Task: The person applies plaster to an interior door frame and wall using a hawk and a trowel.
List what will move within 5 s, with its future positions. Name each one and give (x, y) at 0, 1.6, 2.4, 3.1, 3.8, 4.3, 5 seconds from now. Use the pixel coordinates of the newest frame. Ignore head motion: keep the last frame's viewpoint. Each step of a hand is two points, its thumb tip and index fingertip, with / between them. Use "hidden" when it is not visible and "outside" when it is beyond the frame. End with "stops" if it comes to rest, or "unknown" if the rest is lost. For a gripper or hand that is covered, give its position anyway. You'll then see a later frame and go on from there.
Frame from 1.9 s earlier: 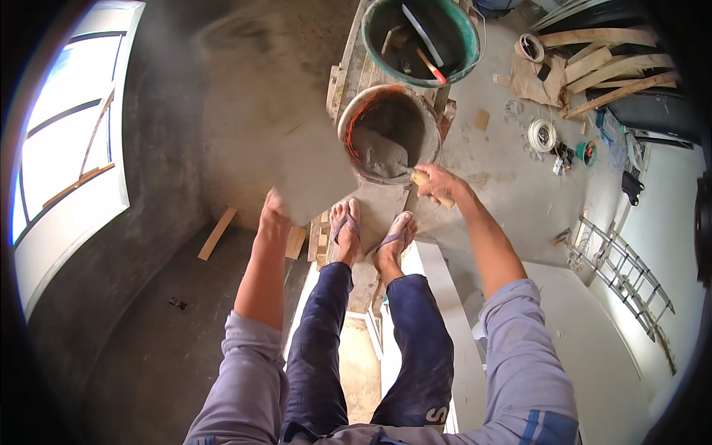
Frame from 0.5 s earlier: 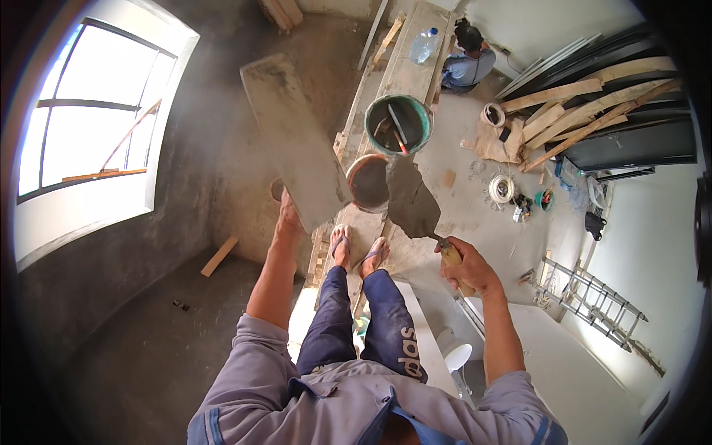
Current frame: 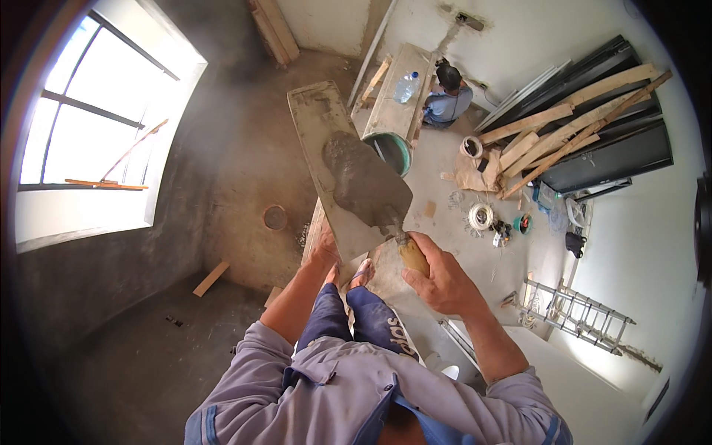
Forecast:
pointed trowel with wooden handle: (382, 209) (398, 223) (407, 212) (384, 77) (372, 160) (454, 184) (420, 204)
right hand: (408, 271)/(411, 234) (410, 255)/(409, 237) (499, 271)/(432, 248) (603, 153)/(558, 62) (450, 209)/(449, 174) (470, 228)/(482, 213) (416, 270)/(432, 247)

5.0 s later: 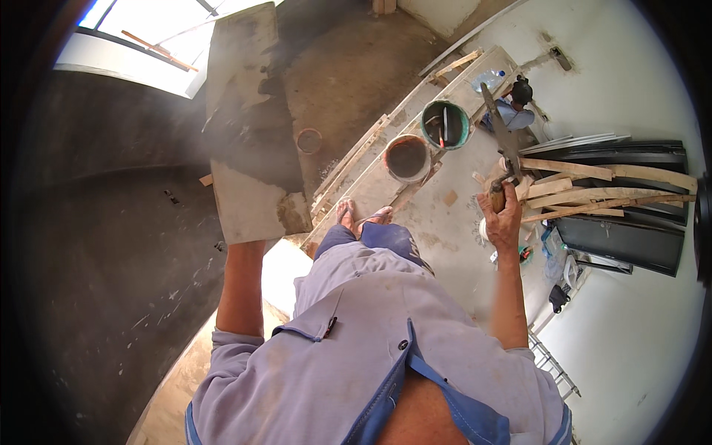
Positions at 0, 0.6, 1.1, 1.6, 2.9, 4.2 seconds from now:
rectangular plastering hawk: hidden hidden (192, 296) (224, 391) outside hidden
pointed trowel with wooden handle: (503, 145) (434, 110) (318, 72) (161, 277) (160, 442) hidden
right hand: (481, 194)/(496, 184) (441, 156)/(451, 142) (359, 101)/(361, 83) (196, 257)/(180, 250) (151, 419)/(144, 429) unknown

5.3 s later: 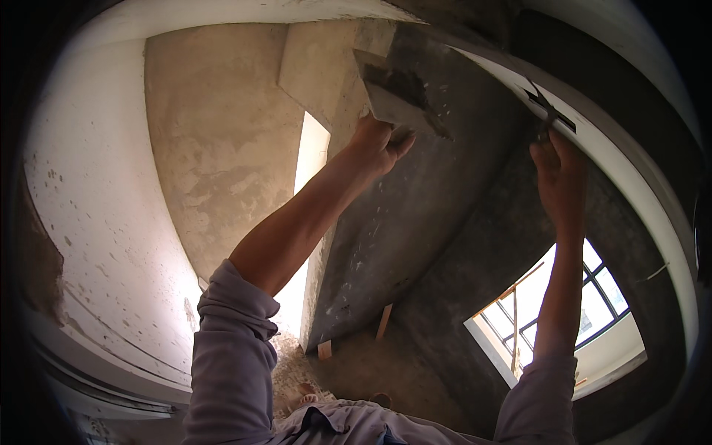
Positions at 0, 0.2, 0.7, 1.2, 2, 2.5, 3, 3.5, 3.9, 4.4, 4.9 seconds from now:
rectangular plastering hawk: (398, 96) (393, 101) (387, 101) (408, 60) (416, 61) (398, 86) (403, 106) (395, 112) (384, 116) (383, 62) (400, 60)
pointed trowel with wooden handle: (537, 98) (522, 159) (459, 138) (472, 48) (481, 64) (511, 52) (502, 61) (519, 163) (459, 149) (465, 46) (504, 72)
left hand: (396, 104)/(391, 104) (398, 112)/(393, 110) (391, 113)/(389, 113) (402, 68)/(399, 69) (407, 65)/(403, 74) (395, 94)/(394, 94) (401, 116)/(398, 119) (393, 118)/(397, 123) (386, 126)/(385, 124) (379, 68)/(378, 70) (388, 68)/(392, 71)
right hand: (535, 147)/(548, 129) (522, 197)/(533, 174) (483, 189)/(491, 169) (492, 103)/(501, 87) (509, 125)/(519, 102) (517, 104)/(527, 83) (519, 114)/(529, 96) (536, 228)/(547, 204) (480, 206)/(489, 186) (492, 106)/(502, 86) (524, 144)/(534, 122)

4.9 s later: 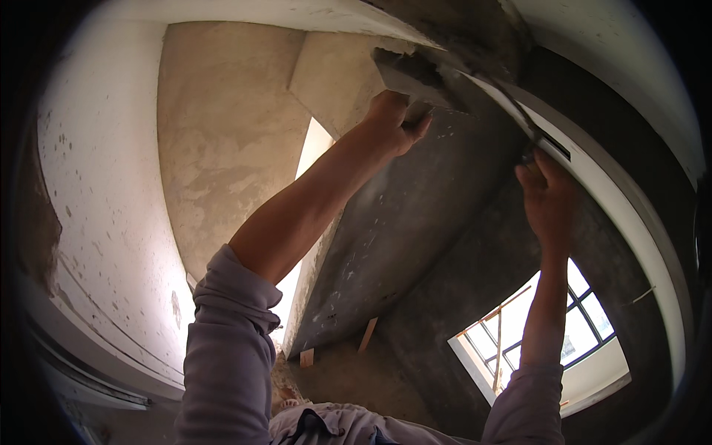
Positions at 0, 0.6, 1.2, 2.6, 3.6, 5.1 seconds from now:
rectangular plastering hawk: (417, 80) (427, 99) (411, 109) (377, 124) (404, 58) (393, 90)
pointed trowel with wooden handle: (510, 100) (538, 115) (508, 87) (434, 155) (507, 72) (514, 93)
left hand: (407, 86)/(409, 89) (420, 104)/(418, 107) (404, 117)/(403, 120) (377, 120)/(385, 123) (394, 64)/(401, 69) (379, 94)/(386, 97)
right hand: (521, 165)/(532, 147) (541, 175)/(549, 157) (523, 135)/(532, 125) (454, 207)/(460, 188) (506, 130)/(517, 116) (524, 149)/(535, 135)

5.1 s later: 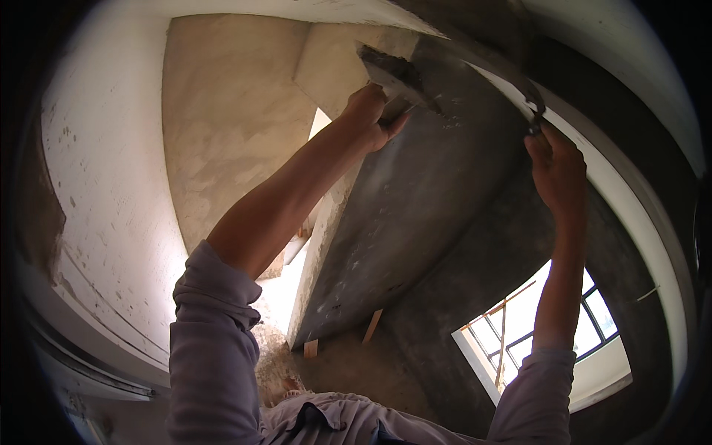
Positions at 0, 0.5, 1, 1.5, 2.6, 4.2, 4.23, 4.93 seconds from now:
rectangular plastering hawk: (395, 77) (391, 89) (359, 99) (358, 59) (396, 48) (408, 90) (406, 90) (406, 118)
pointed trowel with wooden handle: (517, 80) (528, 97) (438, 131) (447, 48) (501, 62) (530, 89) (528, 86) (523, 72)
left hand: (381, 81)/(388, 84) (381, 96)/(385, 98) (355, 100)/(360, 106) (352, 67)/(360, 68) (381, 57)/(389, 61) (401, 85)/(411, 94) (403, 87)/(412, 95) (398, 127)/(402, 129)
right hand: (528, 136)/(539, 122) (538, 159)/(548, 144) (463, 192)/(469, 174) (469, 108)/(476, 94) (525, 111)/(537, 94) (540, 144)/(550, 132) (538, 138)/(547, 124) (536, 120)/(544, 113)

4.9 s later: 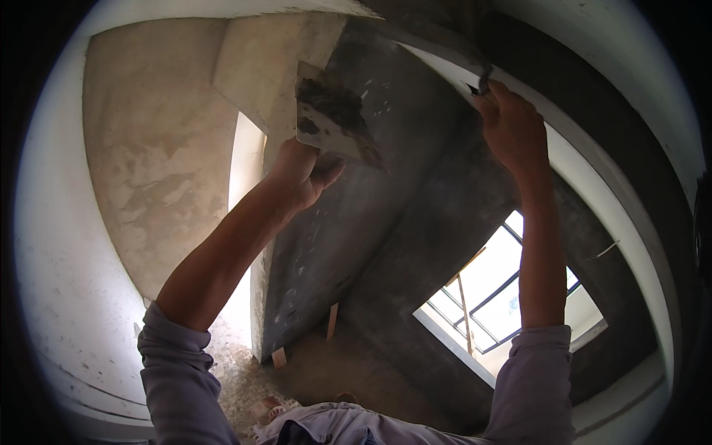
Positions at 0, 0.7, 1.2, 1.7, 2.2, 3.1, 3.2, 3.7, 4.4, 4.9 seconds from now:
rectangular plastering hawk: (332, 117) (284, 159) (266, 133) (296, 34) (316, 29) (313, 58) (319, 60) (322, 87) (282, 117) (265, 85)
pointed trowel with wooden handle: (467, 53) (377, 218) (358, 141) (426, 24) (457, 91) (422, 25) (447, 25) (466, 50) (371, 152) (353, 66)
left hand: (323, 130)/(328, 129) (282, 165)/(289, 168) (264, 146)/(273, 148) (289, 54)/(304, 53) (314, 42)/(317, 46) (305, 71)/(309, 72) (307, 73)/(313, 75) (310, 98)/(318, 101) (278, 116)/(290, 121) (258, 88)/(267, 91)
right hand: (483, 105)/(492, 96) (415, 274)/(420, 250) (387, 204)/(395, 182) (451, 97)/(457, 77) (489, 147)/(497, 125) (460, 99)/(467, 77) (472, 83)/(477, 70) (490, 114)/(493, 98) (412, 217)/(416, 194) (384, 134)/(393, 116)

